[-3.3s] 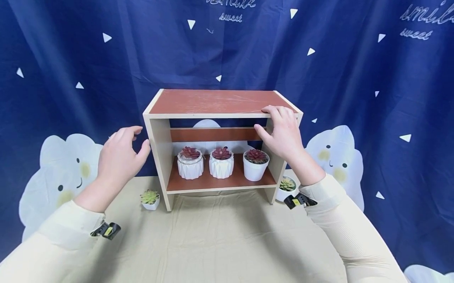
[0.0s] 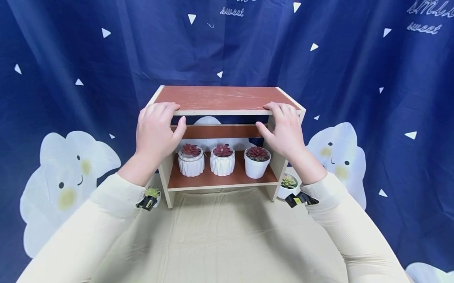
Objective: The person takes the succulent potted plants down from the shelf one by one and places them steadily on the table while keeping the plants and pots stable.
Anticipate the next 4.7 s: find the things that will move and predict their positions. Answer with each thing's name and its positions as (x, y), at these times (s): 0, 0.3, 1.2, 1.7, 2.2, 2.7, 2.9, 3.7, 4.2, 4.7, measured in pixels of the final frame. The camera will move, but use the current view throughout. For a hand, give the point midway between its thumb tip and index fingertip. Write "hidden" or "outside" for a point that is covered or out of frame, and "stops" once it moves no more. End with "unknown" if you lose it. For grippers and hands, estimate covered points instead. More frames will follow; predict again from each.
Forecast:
right hand: (260, 114) (260, 114) (261, 112) (262, 111) (265, 111) (269, 114) (270, 117) (267, 127) (265, 130) (262, 134)

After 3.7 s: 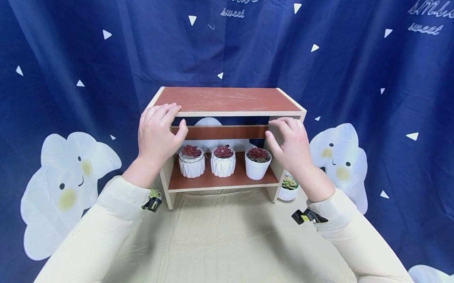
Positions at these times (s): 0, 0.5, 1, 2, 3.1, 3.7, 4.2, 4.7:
right hand: (268, 128) (265, 131) (263, 135) (259, 143) (259, 148) (259, 152) stops

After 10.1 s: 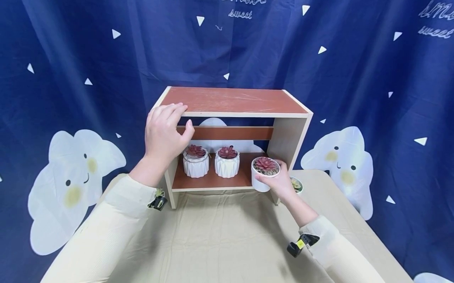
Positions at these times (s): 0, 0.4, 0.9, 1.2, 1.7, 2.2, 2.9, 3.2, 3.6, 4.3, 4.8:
red succulent in smooth white pot: (265, 173) (266, 174) (269, 175) (271, 175) (278, 176) (285, 177) (296, 178) (302, 179) (307, 177) (312, 176) (316, 176)
right hand: (265, 169) (267, 170) (270, 171) (273, 171) (280, 171) (286, 173) (298, 173) (305, 174) (309, 173) (314, 171) (318, 170)

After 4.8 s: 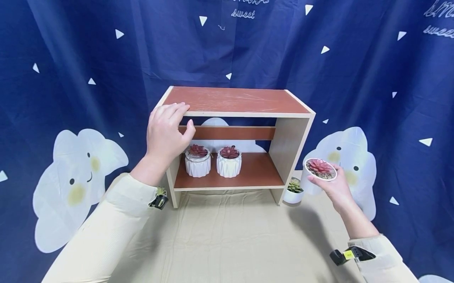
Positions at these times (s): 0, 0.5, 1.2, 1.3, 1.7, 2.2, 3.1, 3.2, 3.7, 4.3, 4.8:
red succulent in smooth white pot: (318, 176) (320, 175) (321, 177) (321, 177) (321, 178) (319, 179) (321, 182) (321, 183) (320, 186) (319, 188) (317, 189)
right hand: (320, 171) (322, 170) (323, 171) (323, 171) (323, 172) (321, 175) (323, 178) (323, 178) (323, 182) (322, 184) (320, 185)

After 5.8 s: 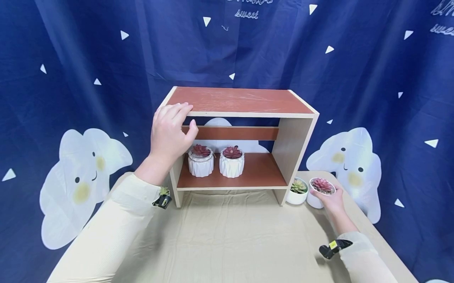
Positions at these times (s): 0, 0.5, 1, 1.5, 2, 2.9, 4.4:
right hand: (323, 189) (322, 191) (322, 191) (324, 190) (326, 188) (326, 183) (327, 165)

